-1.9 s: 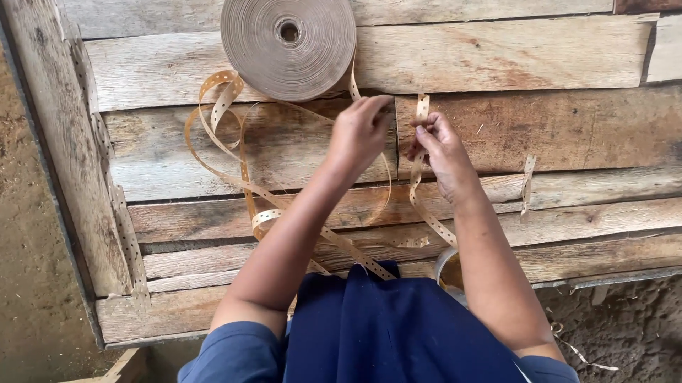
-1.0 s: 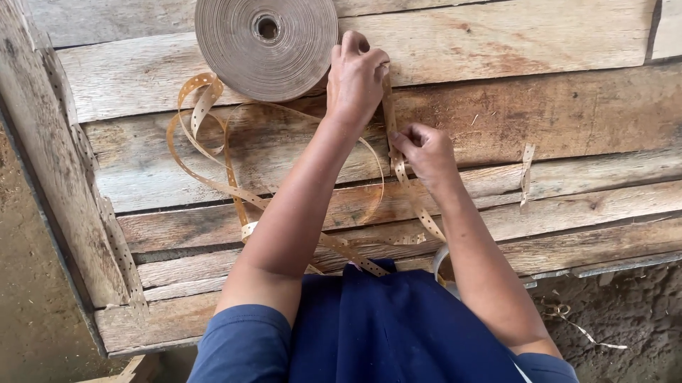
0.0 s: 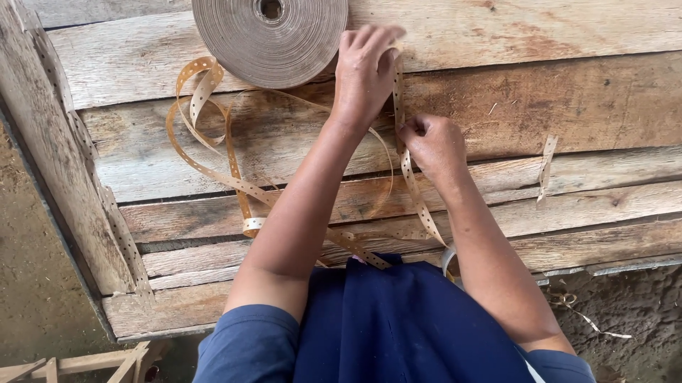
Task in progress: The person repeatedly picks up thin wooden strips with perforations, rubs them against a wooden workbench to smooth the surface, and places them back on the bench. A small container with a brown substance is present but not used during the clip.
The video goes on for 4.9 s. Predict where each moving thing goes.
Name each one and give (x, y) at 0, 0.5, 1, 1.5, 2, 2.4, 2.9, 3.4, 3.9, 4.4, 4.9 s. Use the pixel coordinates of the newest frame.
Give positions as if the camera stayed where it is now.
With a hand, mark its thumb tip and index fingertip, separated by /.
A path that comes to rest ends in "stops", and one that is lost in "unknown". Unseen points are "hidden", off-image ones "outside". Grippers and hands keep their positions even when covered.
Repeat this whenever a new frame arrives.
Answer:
long perforated brown paper tape: (409, 179) (410, 180) (409, 181) (407, 189) (415, 207) (409, 198) (408, 205) (412, 219) (410, 223) (412, 228) (413, 230)
left hand: (386, 53)/(403, 33) (390, 85)/(413, 65) (401, 94)/(405, 53) (404, 96)/(406, 53) (405, 94)/(406, 50) (406, 93)/(405, 51) (406, 117)/(406, 54) (405, 146)/(415, 114) (408, 158)/(417, 111) (411, 165)/(417, 112) (419, 190)/(416, 111)
right hand: (405, 131)/(406, 141) (402, 128)/(402, 136) (398, 127)/(405, 140) (401, 141)/(402, 147) (408, 164)/(420, 160) (401, 168)/(416, 136) (399, 169)/(415, 137) (405, 168)/(416, 137) (399, 181)/(409, 182) (403, 197)/(404, 204) (402, 195)/(407, 205)

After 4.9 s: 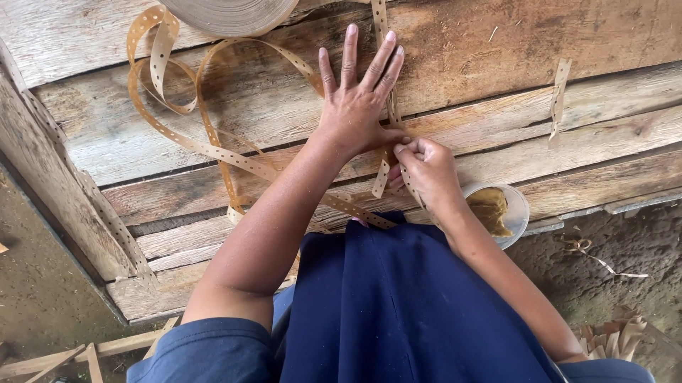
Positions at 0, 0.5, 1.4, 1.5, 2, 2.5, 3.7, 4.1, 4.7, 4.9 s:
long perforated brown paper tape: (409, 185) (341, 205) (432, 128) (438, 129) (448, 152) (446, 160) (437, 174) (432, 139) (430, 124) (436, 137)
left hand: (412, 141)/(401, 49) (381, 128)/(401, 50) (400, 137)/(399, 46) (399, 138)/(397, 47) (414, 142)/(395, 51) (380, 95)/(390, 44) (391, 92)/(394, 49) (388, 93)/(389, 70) (387, 90)/(387, 70) (386, 92)/(380, 66)
right hand: (394, 149)/(400, 159) (385, 160)/(384, 164) outside (361, 12)/outside (382, 60)/(422, 29) (396, 77)/(424, 40) (385, 143)/(419, 93) (367, 25)/outside (365, 11)/outside (374, 45)/(432, 1)

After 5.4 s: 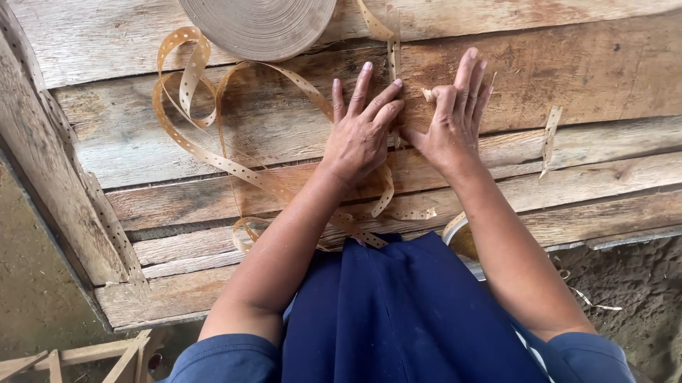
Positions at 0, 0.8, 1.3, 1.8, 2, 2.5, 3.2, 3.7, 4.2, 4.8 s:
long perforated brown paper tape: (250, 177) (307, 246) (386, 288) (371, 274) (350, 259) (368, 271) outside (339, 316) (265, 257) (319, 251)
short perforated brown tape strip: (403, 215) (403, 215) (403, 215) (403, 215) (403, 215) (403, 215) (403, 215) (403, 215) (403, 215) (289, 215)
left hand: (387, 125)/(402, 102) (477, 177)/(487, 128) (489, 309)/(489, 311) (467, 287)/(461, 307) (466, 280)/(467, 295) (473, 292)/(478, 309) outside (301, 233)/(232, 220) (264, 150)/(152, 85) (332, 246)/(340, 237)
right hand: (390, 120)/(434, 96) (505, 211)/(514, 200) outside (666, 191)/outside (530, 274)/(533, 261) (469, 269)/(462, 250) (545, 369)/(522, 295) (488, 382)/(502, 308) (452, 365)/(485, 305) (485, 359)/(540, 318)

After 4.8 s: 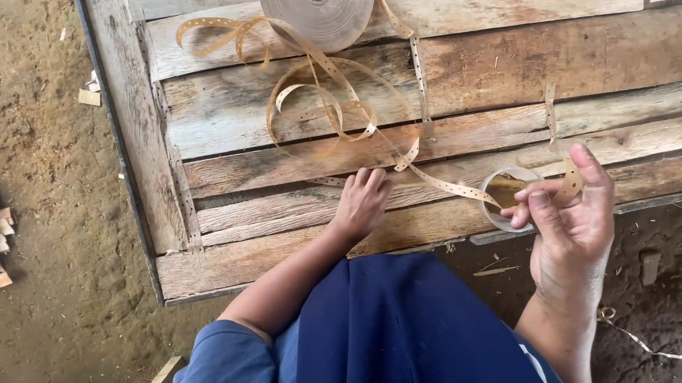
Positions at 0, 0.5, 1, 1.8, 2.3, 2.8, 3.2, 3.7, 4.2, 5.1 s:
long perforated brown paper tape: (384, 138) (384, 132) (377, 147) (389, 157) (388, 162) (388, 164) (391, 166) (392, 171) (397, 179) (380, 146)
short perforated brown tape strip: (336, 182) (229, 95) (229, 105) stops
left hand: (378, 194)/(386, 185) (292, 119)/(327, 84) (368, 156)/(371, 151) (363, 162)/(355, 155) (366, 164)/(355, 160) (361, 153)/(349, 143) (372, 176)/(372, 159) (379, 198)/(371, 161) (382, 233)/(370, 160) (376, 224)/(353, 159)
right hand: (536, 193)/(574, 149) (495, 200)/(526, 150) (408, 224)/(407, 206) (395, 244)/(393, 245) (385, 255)/(384, 255) (385, 254)/(385, 254) (384, 250)/(381, 260) (380, 251)/(378, 262) (380, 250)/(377, 262) (358, 197)/(395, 181)

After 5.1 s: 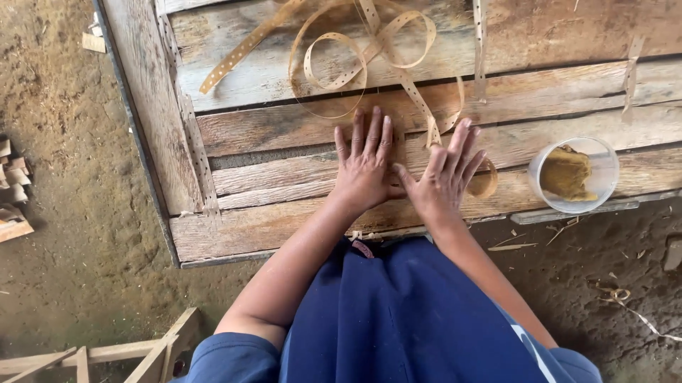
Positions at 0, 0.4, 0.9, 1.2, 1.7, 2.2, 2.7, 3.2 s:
long perforated brown paper tape: (421, 106) (412, 82) (414, 82) (417, 105) (438, 137) (434, 152) (438, 169) outside
left hand: (406, 196)/(387, 120) (405, 201)/(390, 118) (410, 202)/(392, 118) (414, 207)/(396, 117) (542, 228)/(556, 192) (561, 207)/(552, 219) (552, 200)/(547, 212) outside
right hand: (390, 165)/(434, 148) (386, 129)/(435, 109) (388, 123)/(435, 97) (390, 190)/(435, 154) (591, 212)/(632, 179) outside (546, 209)/(547, 179) (554, 225)/(552, 175)

